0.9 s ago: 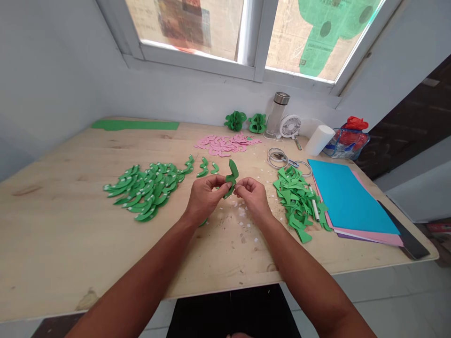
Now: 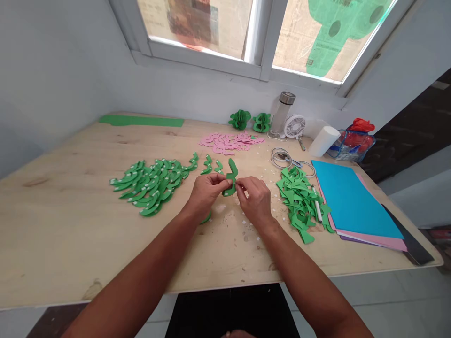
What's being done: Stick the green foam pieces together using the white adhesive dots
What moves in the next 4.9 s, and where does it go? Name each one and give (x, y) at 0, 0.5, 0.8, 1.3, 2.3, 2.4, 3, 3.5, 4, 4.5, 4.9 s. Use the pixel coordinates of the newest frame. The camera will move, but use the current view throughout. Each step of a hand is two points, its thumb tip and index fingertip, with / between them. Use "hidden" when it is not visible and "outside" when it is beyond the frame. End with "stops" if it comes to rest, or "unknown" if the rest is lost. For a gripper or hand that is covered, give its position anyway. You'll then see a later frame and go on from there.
right hand: (237, 185)/(235, 188) (236, 184)/(236, 189) (236, 185)/(234, 188) (236, 185)/(235, 190) (246, 183)/(243, 183) (249, 182)/(245, 179) (245, 183)/(241, 182) (238, 184)/(235, 185) (239, 188)/(237, 187) (236, 186)/(234, 185) (237, 186)/(239, 190)

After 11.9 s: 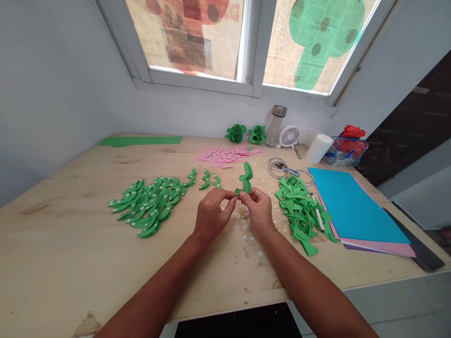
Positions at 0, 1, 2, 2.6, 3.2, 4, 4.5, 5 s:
left hand: (235, 199)/(236, 201) (232, 197)/(231, 203) (229, 199)/(228, 203) (233, 198)/(231, 203) (233, 199)/(232, 203) (232, 201)/(228, 205) (235, 214)/(237, 212) (234, 196)/(234, 193)

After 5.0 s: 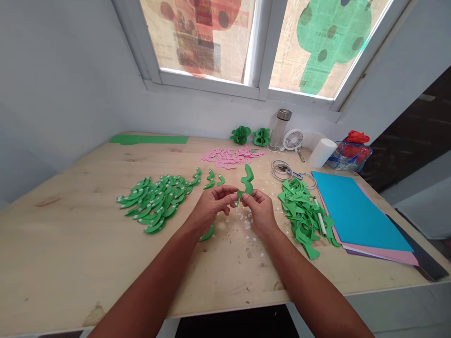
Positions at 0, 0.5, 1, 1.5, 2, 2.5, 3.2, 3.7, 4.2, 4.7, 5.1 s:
layered green foam cutout: (247, 181) (238, 185) (237, 186) (244, 184) (244, 184) (244, 183) (240, 185) (236, 187) stops
green foam piece with white dots: (208, 233) (208, 233) (208, 233) (208, 233) (216, 223) (215, 219) (239, 174) (233, 174) stops
left hand: (239, 197)/(239, 194) (233, 201)/(228, 202) (231, 201)/(228, 202) (209, 219)/(206, 220) (204, 224)/(206, 223) (206, 223)/(207, 221) (233, 184)/(229, 183) (230, 185)/(227, 186) stops
right hand: (243, 195)/(243, 197) (236, 203)/(237, 205) (233, 205)/(238, 211) (241, 198)/(242, 202) (241, 198)/(242, 203) (241, 197)/(241, 202) (235, 199)/(238, 202) (231, 200)/(233, 204) (228, 202)/(232, 206) stops

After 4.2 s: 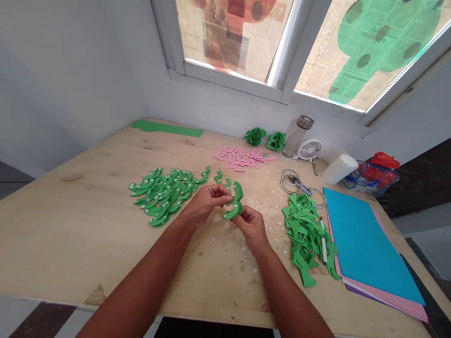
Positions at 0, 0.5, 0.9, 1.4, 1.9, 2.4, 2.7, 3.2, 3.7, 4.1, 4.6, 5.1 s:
green foam piece with white dots: (236, 201) (236, 201) (236, 201) (235, 201) (235, 202) (234, 203) (233, 203) (233, 203) (230, 201) (235, 202) (244, 207) (246, 207)
left hand: (234, 199)/(230, 199) (235, 198)/(230, 199) (235, 198)/(230, 199) (234, 199)/(230, 198) (234, 200)/(230, 201) (234, 200)/(230, 201) (233, 200)/(228, 200) (233, 201)/(229, 199) (232, 197)/(228, 197) (239, 200)/(233, 200) (245, 208)/(241, 205) (246, 212)/(246, 208)
right hand: (231, 215)/(234, 219) (231, 216)/(233, 219) (231, 216)/(233, 220) (230, 217)/(233, 220) (230, 218)/(232, 220) (229, 218)/(232, 221) (229, 219)/(232, 221) (228, 219)/(232, 222) (231, 216)/(231, 214) (240, 209)/(238, 203) (242, 209)/(242, 209) (245, 210)/(245, 208)

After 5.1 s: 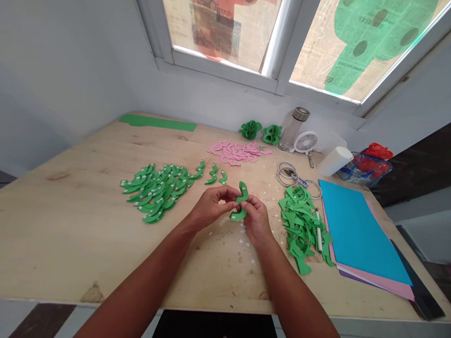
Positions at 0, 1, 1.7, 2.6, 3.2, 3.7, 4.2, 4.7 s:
layered green foam cutout: (242, 200) (243, 201) (242, 201) (239, 207) (239, 212) (240, 215) (239, 211) (235, 200)
green foam piece with white dots: (242, 200) (242, 201) (241, 201) (238, 207) (238, 213) (239, 216) (238, 211) (234, 200)
left hand: (242, 205)/(242, 201) (237, 205)/(242, 200) (237, 200)/(238, 198) (241, 207)/(235, 209) (240, 212)/(236, 213) (240, 216)/(237, 215) (239, 210)/(236, 211) (235, 199)/(231, 202)

